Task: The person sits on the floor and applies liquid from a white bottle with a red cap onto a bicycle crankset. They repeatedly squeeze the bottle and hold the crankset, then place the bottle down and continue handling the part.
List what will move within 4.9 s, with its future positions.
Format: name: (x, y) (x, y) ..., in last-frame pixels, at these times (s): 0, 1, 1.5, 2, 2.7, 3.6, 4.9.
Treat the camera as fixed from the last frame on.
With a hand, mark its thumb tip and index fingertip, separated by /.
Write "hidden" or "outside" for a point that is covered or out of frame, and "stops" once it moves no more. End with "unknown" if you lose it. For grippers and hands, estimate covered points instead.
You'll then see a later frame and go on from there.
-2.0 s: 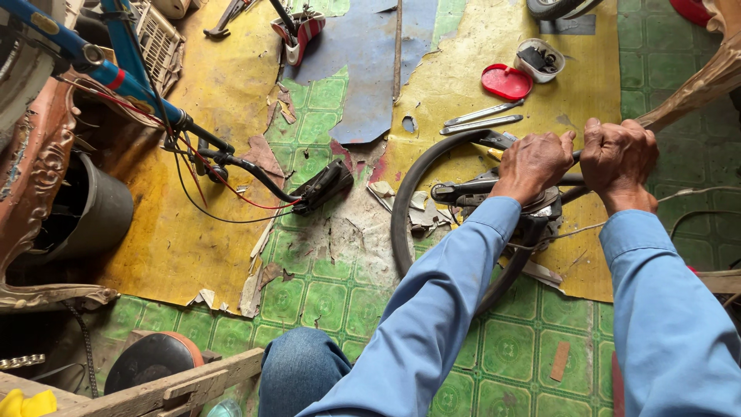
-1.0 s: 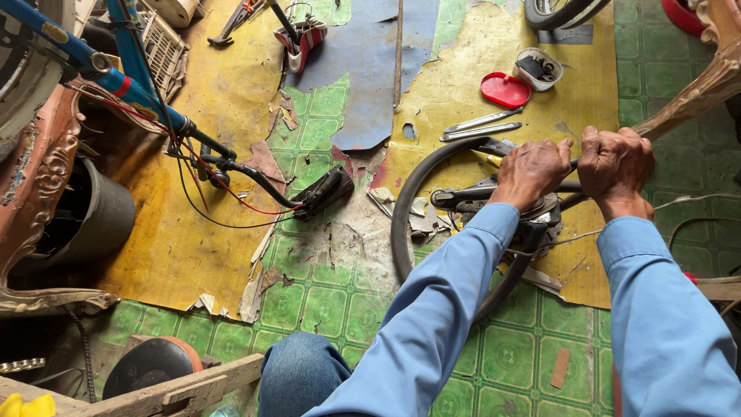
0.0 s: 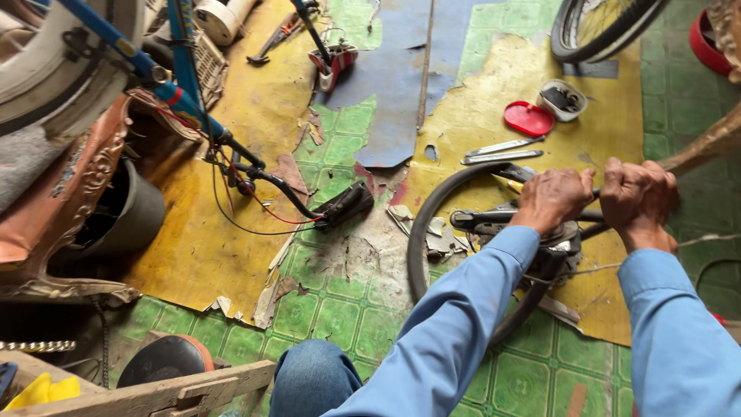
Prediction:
white bottle with red cap: (719, 319) (719, 319) (719, 319) (719, 319) (719, 319) (719, 319) (704, 325)
right hand: (618, 165)/(617, 187) (622, 170)/(619, 190) (625, 169)/(622, 190) (614, 164)/(615, 180) (615, 160)/(619, 185) (615, 162)/(619, 188) (665, 313)/(734, 340)

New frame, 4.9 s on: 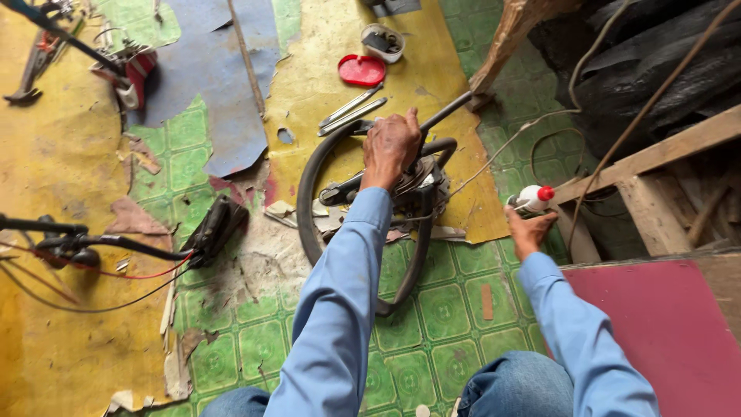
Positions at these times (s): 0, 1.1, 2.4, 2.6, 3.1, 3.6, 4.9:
white bottle with red cap: (531, 199) (467, 193) (467, 194) (476, 205) (515, 204) (504, 210) hidden
right hand: (507, 201)/(552, 201) (473, 214)/(474, 181) (471, 217)/(474, 185) (478, 225)/(480, 194) (501, 210)/(528, 207) (483, 112)/(481, 125) (422, 103)/(436, 117)

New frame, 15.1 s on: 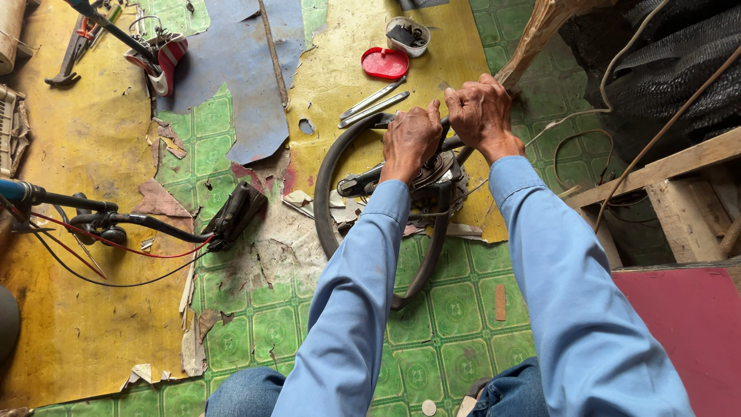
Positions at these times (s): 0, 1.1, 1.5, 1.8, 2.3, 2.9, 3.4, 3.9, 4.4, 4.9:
white bottle with red cap: hidden hidden (545, 203) (545, 203) (534, 210) (491, 204) (479, 192) (481, 193) (486, 204) (496, 195)
right hand: (449, 90)/(458, 107) (450, 90)/(459, 108) (447, 100)/(454, 89) (462, 187)/(475, 157) (512, 216)/(557, 202) (492, 221)/(499, 194) (487, 214)/(496, 186) (490, 213)/(498, 185) (489, 225)/(496, 192) (498, 217)/(509, 185)

